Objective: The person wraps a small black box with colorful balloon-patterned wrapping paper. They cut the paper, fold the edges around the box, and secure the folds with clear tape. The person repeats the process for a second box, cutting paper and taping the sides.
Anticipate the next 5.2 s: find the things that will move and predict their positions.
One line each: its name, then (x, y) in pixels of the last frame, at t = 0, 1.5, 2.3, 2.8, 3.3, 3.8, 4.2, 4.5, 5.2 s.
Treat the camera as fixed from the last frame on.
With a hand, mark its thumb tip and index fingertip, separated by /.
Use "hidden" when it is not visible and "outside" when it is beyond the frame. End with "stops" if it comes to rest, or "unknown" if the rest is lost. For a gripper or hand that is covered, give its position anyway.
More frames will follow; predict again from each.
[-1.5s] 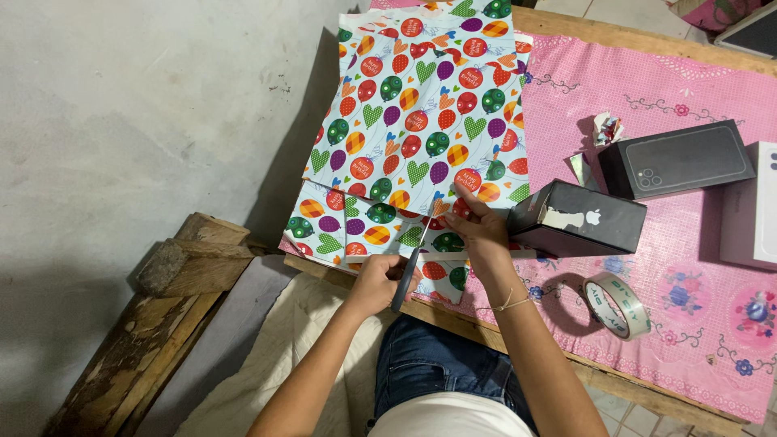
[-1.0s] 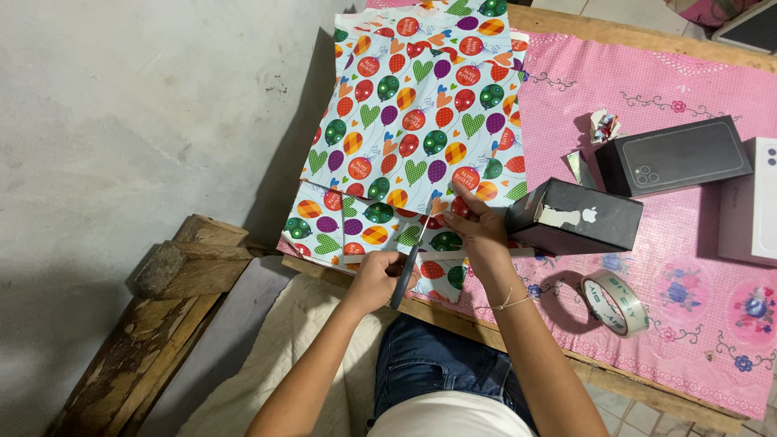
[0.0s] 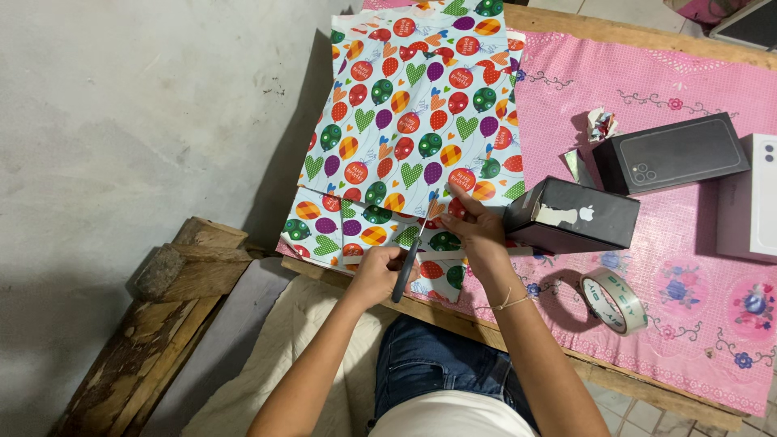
black-handled scissors: (412, 252) (428, 221) (422, 228) (359, 270) (360, 231) (370, 226) (374, 224) (376, 224) (381, 227)
balloon-patterned wrapping paper sheet: (410, 134) (420, 140) (417, 141) (422, 152) (392, 181) (385, 190) stops
left hand: (417, 273)/(416, 272) (430, 242)/(429, 243) (424, 249)/(423, 249) (343, 301)/(357, 292) (355, 253)/(372, 240) (358, 251)/(374, 235) (362, 247)/(378, 234) (364, 249)/(380, 234) (365, 253)/(379, 239)
right hand: (443, 218)/(450, 187) (443, 224)/(449, 192) (453, 191)/(458, 167) (457, 194)/(465, 158) (438, 223)/(440, 180) (434, 240)/(434, 187) (434, 243)/(435, 186) (435, 245)/(439, 183) (433, 252)/(432, 185)

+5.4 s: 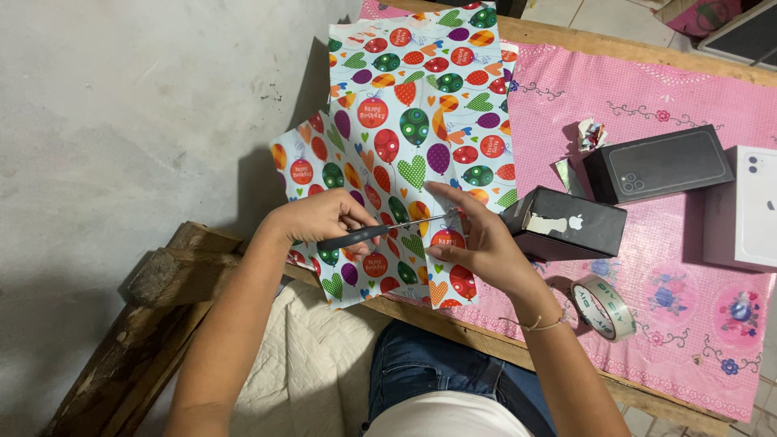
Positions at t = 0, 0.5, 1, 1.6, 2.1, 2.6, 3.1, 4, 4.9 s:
black-handled scissors: (380, 229) (364, 219) (422, 224) (463, 213) stops
balloon-patterned wrapping paper sheet: (370, 194) (381, 226) stops
small cut piece of wrapping paper: hidden (515, 269) (582, 208) (571, 208) (565, 209) (567, 211) (566, 210) (558, 213) (555, 212)
left hand: (365, 255)/(377, 244) (357, 244)/(364, 232) (394, 248)/(390, 223) (535, 189)/(513, 198) (524, 198)/(508, 208) (536, 198)/(524, 169) (545, 225)/(561, 196) (518, 199)/(500, 207) (516, 197)/(497, 203)
right hand: (426, 258)/(427, 190) (502, 255)/(522, 194) (563, 218)/(547, 162) (605, 262)/(610, 206) (600, 258)/(609, 201) (592, 246)/(605, 201) (597, 242)/(603, 203) (586, 253)/(604, 203) (590, 251)/(602, 205)

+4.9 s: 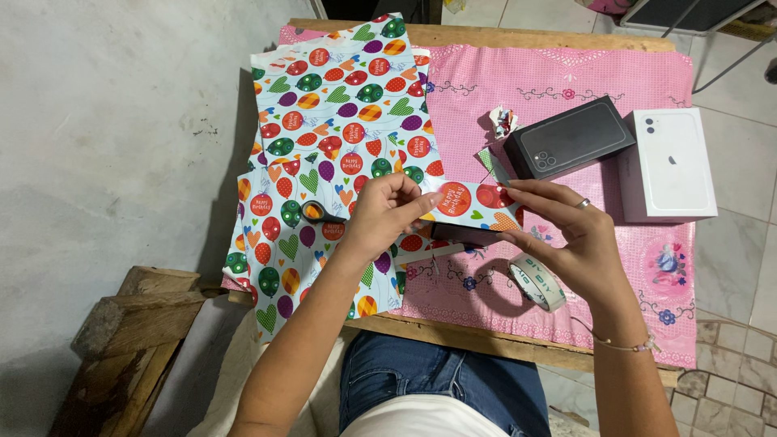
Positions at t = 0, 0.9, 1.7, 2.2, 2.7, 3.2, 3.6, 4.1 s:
black-handled scissors: (334, 218) (334, 218) (334, 218) (334, 218) (334, 218) (334, 218) (334, 218) (347, 234)
small cut piece of wrapping paper: (471, 204) (477, 204) (468, 204) (469, 205) (468, 204) (467, 204) (466, 179) (501, 191)
left hand: (436, 195)/(421, 204) (455, 235)/(469, 203) (459, 226)/(458, 182) (458, 229)/(457, 184) (457, 230)/(458, 184) (436, 199)/(439, 166) (416, 209)/(414, 195) (349, 252)/(332, 229)
right hand: (506, 237)/(509, 191) (508, 236)/(511, 192) (509, 240)/(509, 194) (513, 241)/(512, 192) (513, 234)/(513, 192) (516, 226)/(530, 205) (498, 236)/(500, 214) (517, 185)/(517, 199)

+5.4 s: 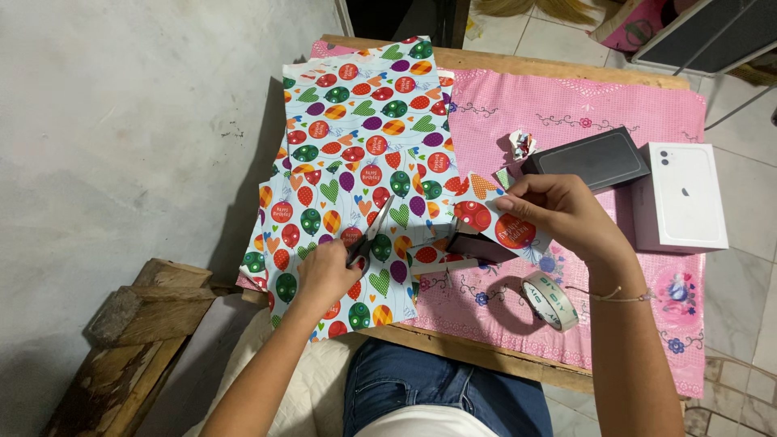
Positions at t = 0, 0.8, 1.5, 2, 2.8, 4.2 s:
black-handled scissors: (365, 239) (414, 256) (422, 258) (421, 256) (424, 257) (374, 242)
left hand: (357, 271)/(341, 261) (416, 291)/(398, 295) (423, 289)/(407, 295) (424, 289)/(406, 294) (430, 287)/(416, 299) (374, 268)/(353, 273)
right hand: (502, 204)/(501, 212) (499, 214)/(497, 219) (496, 215)/(496, 219) (497, 216)/(496, 218) (499, 216)/(498, 217) (520, 199)/(513, 200)

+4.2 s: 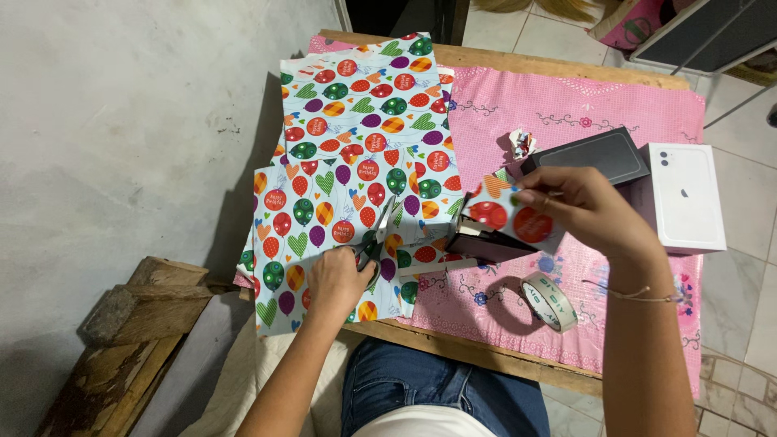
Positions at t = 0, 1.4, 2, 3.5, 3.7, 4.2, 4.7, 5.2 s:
small cut piece of wrapping paper: (510, 216) (498, 229) (499, 225) stops
left hand: (373, 266)/(352, 271) (449, 225)/(453, 222) (469, 220)/(471, 170) (462, 218)/(468, 200) (463, 216)/(468, 196) (458, 213)/(471, 197) (462, 214)/(474, 194) (456, 211)/(471, 198)
right hand: (523, 199)/(516, 200) (508, 213)/(509, 213) (511, 254)/(524, 215) (538, 248)/(534, 222) (535, 248)/(543, 215) (537, 246)/(549, 221) (535, 248)/(543, 224) (537, 245)/(530, 225)

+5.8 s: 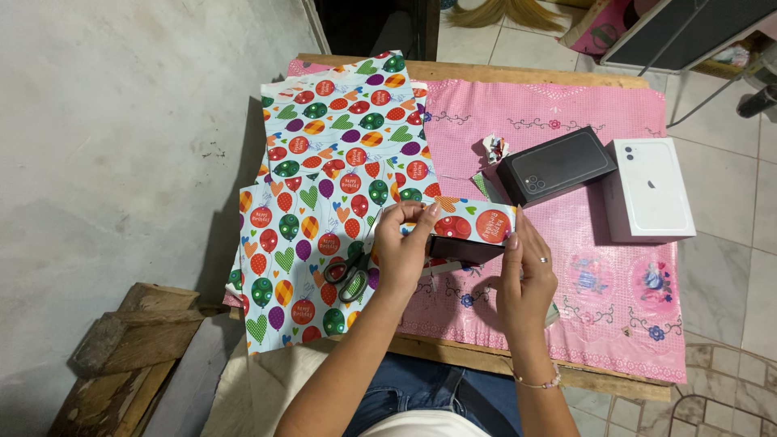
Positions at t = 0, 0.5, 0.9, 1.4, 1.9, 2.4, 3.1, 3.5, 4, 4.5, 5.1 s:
small cut piece of wrapping paper: (474, 222) (474, 222) (474, 220) (466, 225) (449, 221) stops
roll of clear tape: (551, 313) (551, 313) (551, 313) (551, 313) (551, 308) (563, 300) (584, 259) (571, 235) (552, 211) (548, 211) (538, 210)
left hand: (436, 207)/(430, 220) (433, 207)/(436, 212) (433, 207)/(435, 212) (421, 209)/(415, 207) (479, 262)/(477, 243) (523, 269)/(539, 239) (561, 266)/(571, 256) (561, 205)/(554, 207) (548, 182)/(544, 182) (548, 193)/(544, 192) (555, 176)/(544, 182)
right hand: (514, 238)/(514, 216) (513, 236)/(513, 217) (511, 237)/(510, 218) (517, 276)/(545, 240) (565, 334)/(564, 310) (569, 347)/(562, 288) (550, 304)/(579, 234) (540, 261)/(553, 241) (531, 219)/(532, 209) (531, 201)/(528, 200) (547, 200)/(562, 184)

